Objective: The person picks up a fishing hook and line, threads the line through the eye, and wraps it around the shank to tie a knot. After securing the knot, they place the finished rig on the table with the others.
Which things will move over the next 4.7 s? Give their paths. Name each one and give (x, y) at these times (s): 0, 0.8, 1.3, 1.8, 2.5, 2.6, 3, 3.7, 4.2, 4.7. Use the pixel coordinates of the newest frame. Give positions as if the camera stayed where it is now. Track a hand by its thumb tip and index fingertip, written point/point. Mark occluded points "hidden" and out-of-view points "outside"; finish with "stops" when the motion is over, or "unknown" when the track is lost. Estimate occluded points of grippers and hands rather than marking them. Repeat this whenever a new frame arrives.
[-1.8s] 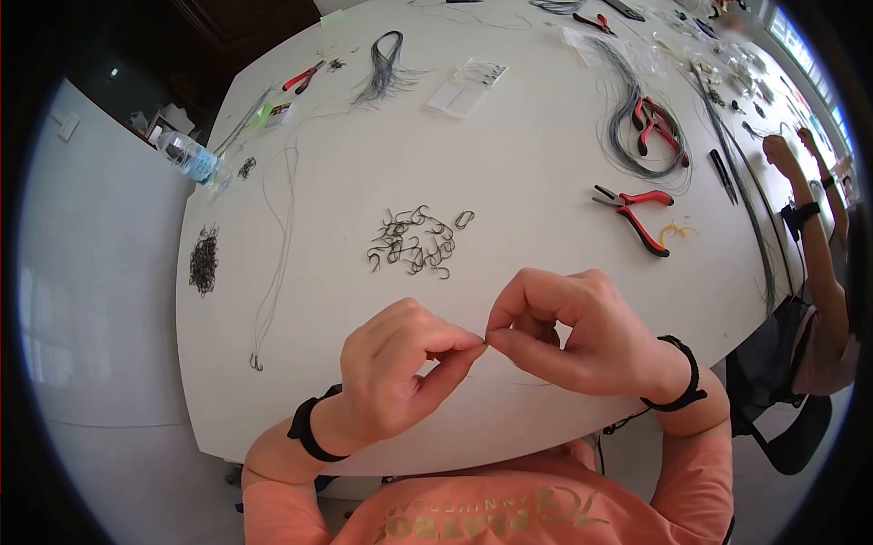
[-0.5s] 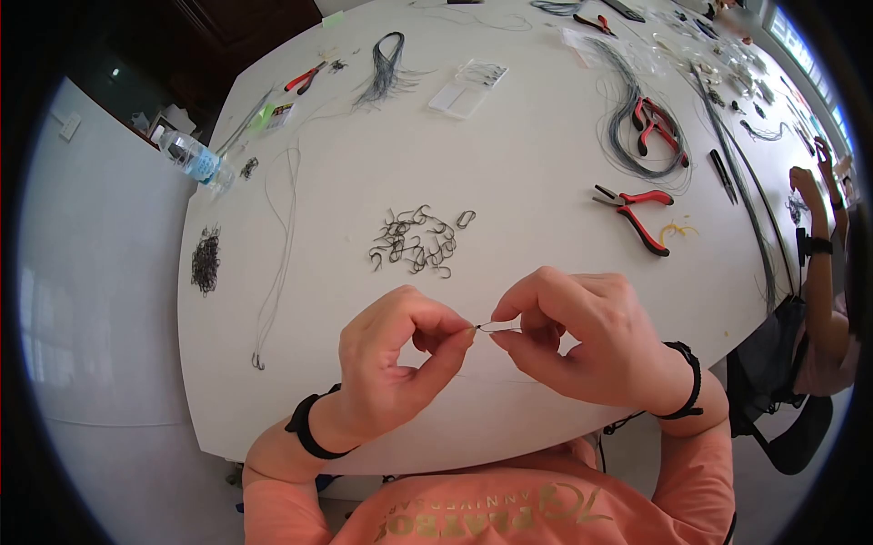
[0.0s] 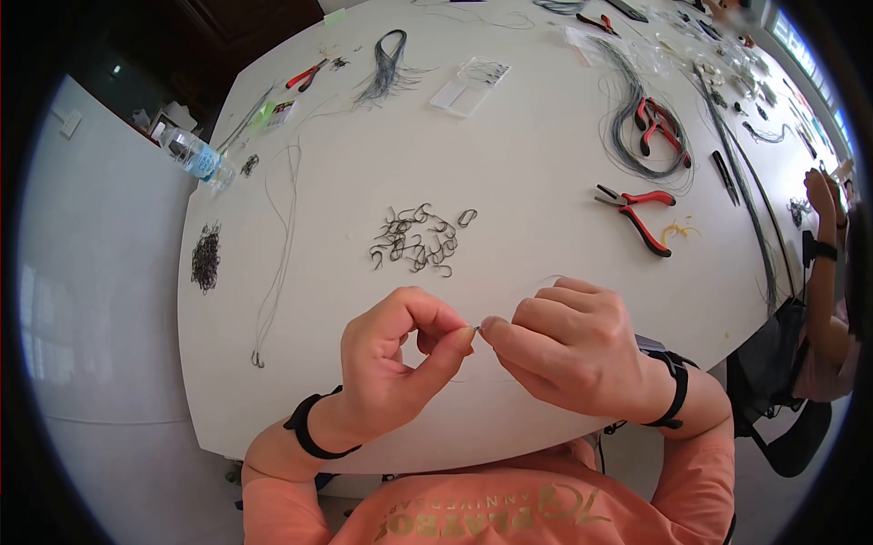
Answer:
small dark fishing hook: (476, 328) hidden hidden (486, 352) (477, 343) (474, 339) (468, 320) (492, 339) (494, 333) (477, 314)
thin gray fishing line: (482, 331) (531, 324) (565, 318) (490, 392) (487, 394) (485, 393) (508, 287) (506, 286) (494, 313) (493, 270)
left hand: (464, 331)/(450, 329) (467, 331)/(461, 333) (478, 356)/(470, 348) (472, 354)/(460, 349) (467, 351)/(458, 347) (467, 344)/(453, 344) (452, 321)/(445, 325) (469, 338)/(469, 339) (471, 349)/(473, 336) (456, 322)/(453, 316)
right hand: (505, 340)/(498, 335) (508, 343)/(492, 336) (493, 344)/(509, 329) (487, 344)/(513, 333) (488, 341)/(520, 345) (485, 344)/(512, 348) (496, 345)/(482, 344) (508, 317)/(511, 318) (505, 301)/(517, 303) (491, 335)/(493, 334)

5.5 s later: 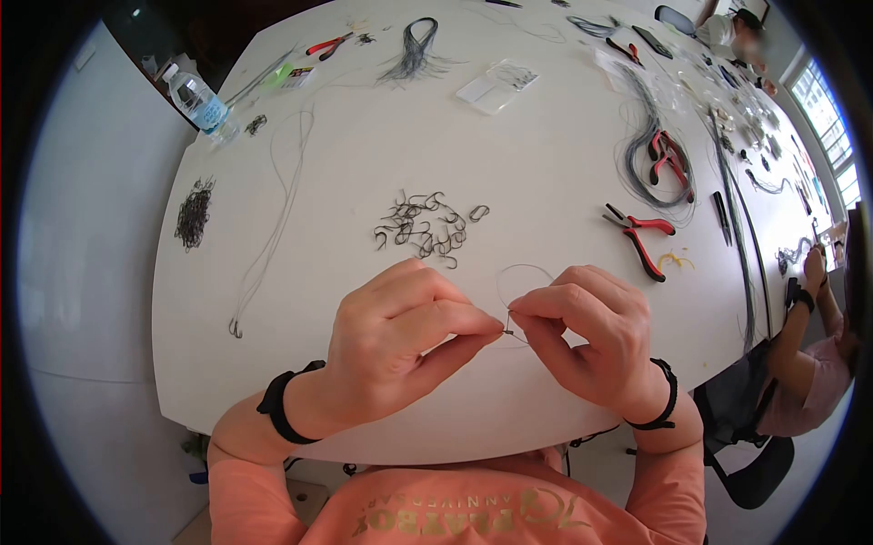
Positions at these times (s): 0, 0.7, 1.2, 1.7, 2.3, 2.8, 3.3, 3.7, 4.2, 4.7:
small dark fishing hook: (507, 331) (499, 313) (511, 336) (508, 324) (499, 313) (509, 330) (505, 321) (500, 313) (505, 324) (513, 335)
thin gray fishing line: (518, 267) (513, 270) (508, 271) (495, 268) (495, 258) (494, 255) (488, 265) stops
left hand: (474, 330)/(486, 326) (467, 313)/(473, 312) (476, 335)/(488, 331) (478, 339)/(488, 326) (464, 315)/(478, 311) (477, 329)/(488, 324) (476, 330)/(480, 323) (471, 313)/(479, 311) (472, 324)/(485, 320) (481, 338)/(489, 333)
right hand: (527, 314)/(528, 312) (512, 338)/(508, 335) (528, 324)/(530, 322) (517, 307)/(526, 305) (507, 337)/(508, 337) (525, 317)/(529, 314) (509, 325)/(516, 327) (509, 328)/(514, 328) (524, 333)/(519, 329) (521, 309)/(531, 308)

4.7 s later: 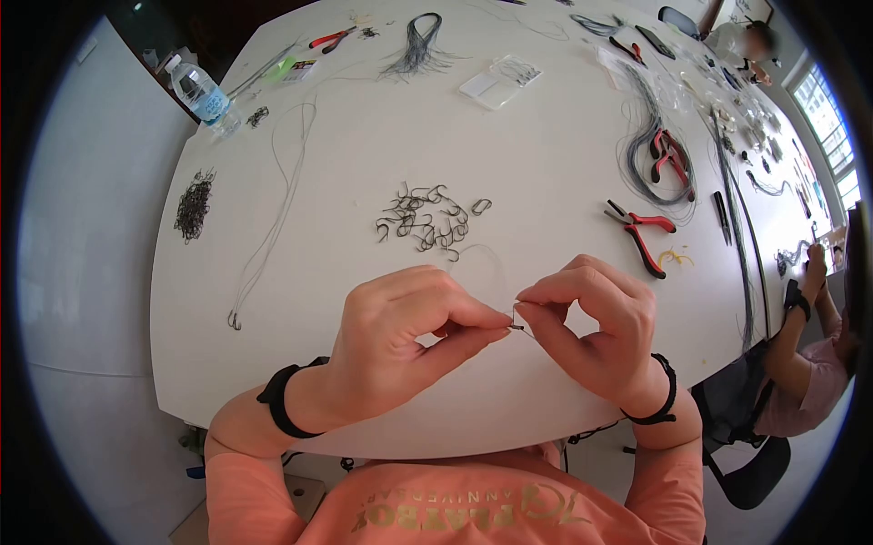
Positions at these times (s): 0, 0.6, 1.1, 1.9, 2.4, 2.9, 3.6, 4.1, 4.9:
small dark fishing hook: (516, 327) (510, 312) (503, 300) (516, 338) (514, 334) (506, 317) (505, 318) (474, 287) (382, 198)
thin gray fishing line: (496, 259) (493, 260) (489, 260) (495, 255) (495, 259) (515, 291) (505, 302) (493, 302) (490, 302)
left hand: (484, 330)/(492, 325) (487, 323)/(489, 316) (475, 305)/(481, 300) (488, 333)/(487, 327) (489, 335)/(497, 332) (473, 314)/(484, 314) (471, 314)/(483, 315) (467, 297)/(458, 283) (357, 195)/(366, 198)
right hand: (524, 301)/(535, 300) (514, 311)/(526, 313) (507, 323)/(518, 323) (528, 320)/(534, 314) (519, 329)/(521, 320) (528, 312)/(526, 292) (526, 330)/(526, 301) (524, 323)/(520, 317) (568, 346)/(571, 325)

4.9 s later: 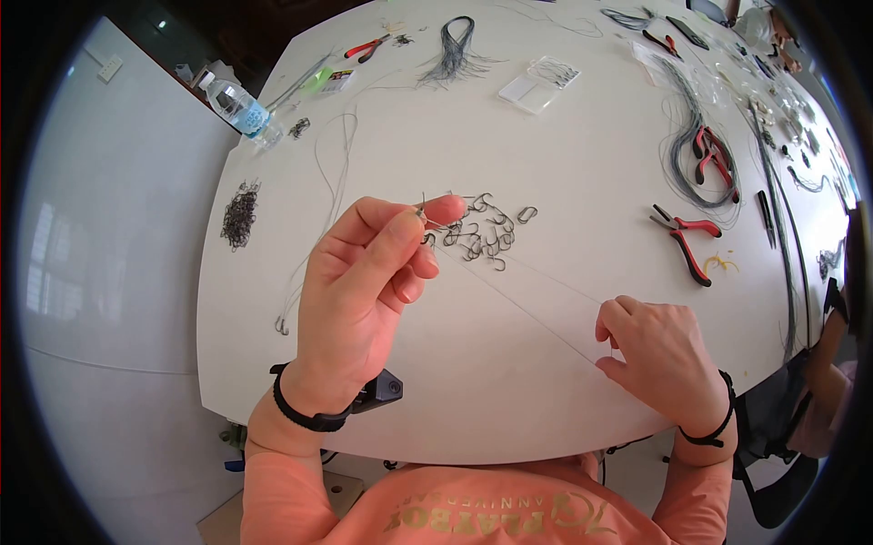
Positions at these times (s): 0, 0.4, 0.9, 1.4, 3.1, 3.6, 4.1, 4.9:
small dark fishing hook: (421, 215) (446, 249) (539, 324) (547, 342) stops
thin gray fishing line: (532, 315) (555, 312) (563, 304) (569, 280) (579, 285) stops
left hand: (397, 214)/(406, 216) (415, 234)/(428, 259) (519, 324)/(516, 321) (531, 339)/(531, 336) (526, 346)/(521, 340) (526, 347)/(521, 342) (523, 346)/(518, 343) (527, 347)/(525, 341)
right hand: (610, 357)/(614, 336) (620, 337)/(631, 320) (570, 343)/(578, 323) (565, 351)/(567, 339) unknown

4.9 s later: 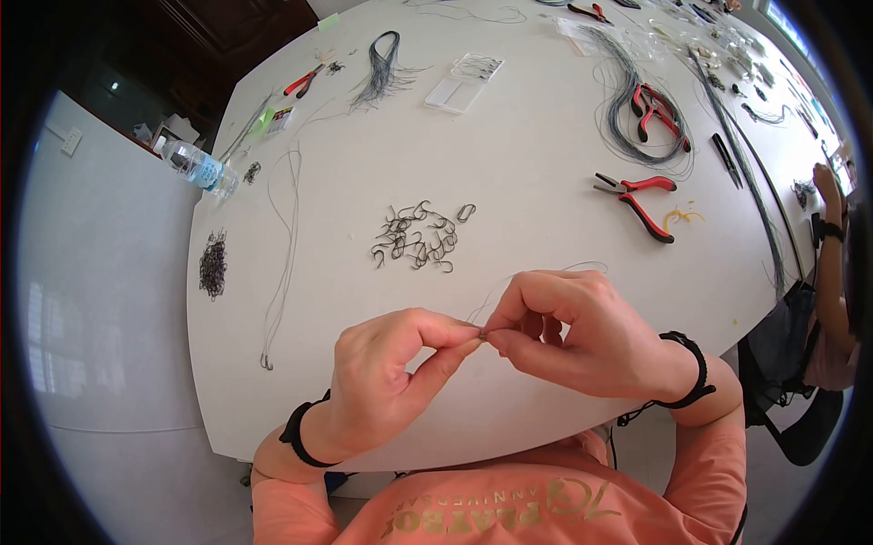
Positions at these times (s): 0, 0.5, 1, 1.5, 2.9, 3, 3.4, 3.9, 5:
small dark fishing hook: (482, 335) (481, 336) (484, 336) (484, 339) (472, 323) (469, 320) (457, 320) (461, 330) (487, 342)
thin gray fishing line: (507, 277) (507, 275) (508, 274) (507, 277) (495, 321) (491, 318) (501, 284) (507, 324) (530, 267)
left hand: (469, 341)/(461, 337) (466, 342)/(460, 339) (464, 343)/(463, 340) (465, 345)/(460, 340) (452, 328)/(450, 325) (450, 326)/(449, 324) (439, 317)/(436, 322) (444, 325)/(436, 333) (475, 349)/(462, 345)

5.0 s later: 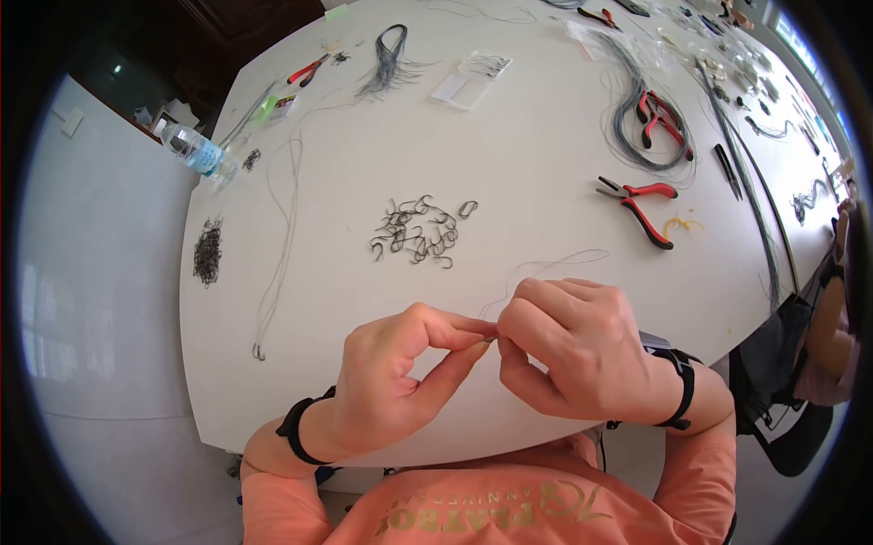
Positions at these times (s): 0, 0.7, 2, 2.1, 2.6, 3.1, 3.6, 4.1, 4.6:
small dark fishing hook: (488, 339) (478, 327) (462, 300) (469, 309) (471, 314) (462, 301) (463, 302) (470, 311) (474, 325)
thin gray fishing line: (535, 266) (524, 299) (507, 289) (570, 263) (523, 283) (559, 249) (579, 242) (548, 289) (548, 233)
left hand: (476, 346)/(463, 342) (463, 334)/(457, 331) (444, 301)/(441, 305) (452, 312)/(448, 314) (455, 312)/(455, 320) (445, 302)/(446, 308) (445, 302)/(446, 307) (453, 311)/(454, 312) (460, 325)/(455, 320)
right hand: (513, 341)/(523, 337) (571, 291)/(581, 295) (574, 294)/(556, 244) (513, 327)/(501, 290) (561, 288)/(564, 287) (683, 191)/(691, 194) (714, 174)/(720, 180) (554, 314)/(541, 274) (510, 332)/(510, 331)

